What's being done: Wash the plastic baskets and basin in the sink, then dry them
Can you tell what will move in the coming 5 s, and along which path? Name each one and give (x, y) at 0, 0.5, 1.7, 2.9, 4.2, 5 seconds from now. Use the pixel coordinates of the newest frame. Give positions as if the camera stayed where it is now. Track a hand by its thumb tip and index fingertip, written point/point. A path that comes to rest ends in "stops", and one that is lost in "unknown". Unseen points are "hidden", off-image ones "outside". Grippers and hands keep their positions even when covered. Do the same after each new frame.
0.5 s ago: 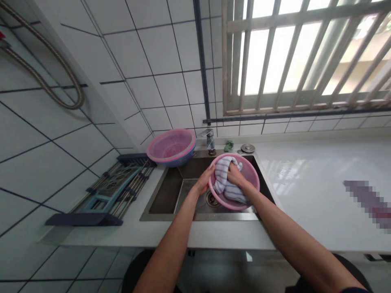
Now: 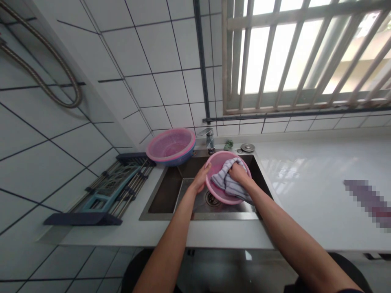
light pink plastic basket: (228, 177) (228, 177) (223, 177) (218, 178) stops
striped white towel: (230, 179) (223, 186) (219, 195) (243, 170) (229, 176) (230, 175)
left hand: (213, 164)/(215, 160) (211, 163)/(214, 160) (205, 162)/(208, 161) (203, 162)/(201, 173) (213, 164)/(215, 173) (209, 164)/(211, 173)
right hand: (230, 169)/(228, 169) (219, 183)/(217, 184) (210, 196)/(213, 187) (235, 166)/(233, 164) (227, 162)/(228, 164) (227, 164)/(225, 157)

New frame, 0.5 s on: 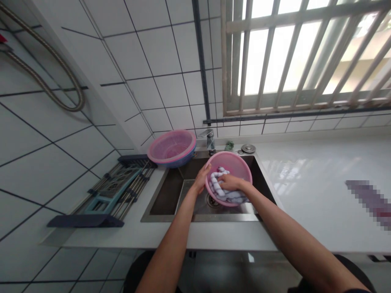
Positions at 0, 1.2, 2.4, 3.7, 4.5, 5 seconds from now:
light pink plastic basket: (229, 178) (224, 178) (219, 179) (219, 183) stops
striped white towel: (224, 187) (220, 196) (244, 171) (229, 177) (231, 176) (230, 181)
left hand: (212, 164)/(215, 161) (206, 163)/(209, 163) (204, 164)/(202, 175) (214, 166)/(216, 174) (210, 165)/(212, 174) (214, 169)/(213, 178)
right hand: (220, 184)/(218, 185) (211, 197)/(214, 188) (235, 167)/(233, 165) (227, 163)/(229, 165) (228, 165)/(226, 158) (228, 170)/(225, 165)

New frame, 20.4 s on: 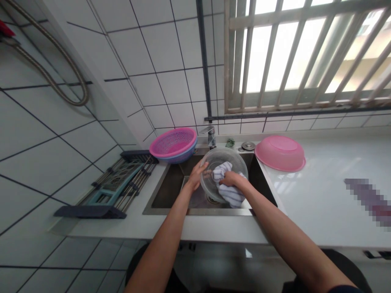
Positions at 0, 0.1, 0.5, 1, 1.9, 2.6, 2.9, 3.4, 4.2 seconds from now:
striped white towel: hidden hidden (222, 182) (218, 180) (216, 188) (215, 191) (224, 178) (230, 176) (238, 172)
left hand: (208, 163)/(208, 158) (208, 164)/(208, 157) (210, 165)/(212, 160) (206, 161)/(214, 162) (206, 161)/(214, 168) (213, 169)/(216, 165) (207, 166)/(211, 161) (206, 163)/(207, 158) (206, 169)/(206, 161)

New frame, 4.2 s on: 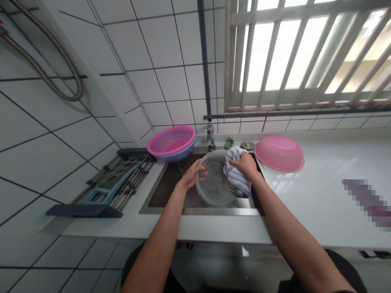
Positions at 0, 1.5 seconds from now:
striped white towel: (237, 172) (230, 175)
clear plastic basket: (220, 178) (210, 182)
left hand: (204, 168)/(205, 161) (206, 162)/(213, 170)
right hand: (231, 161)/(238, 159) (220, 163)/(224, 166)

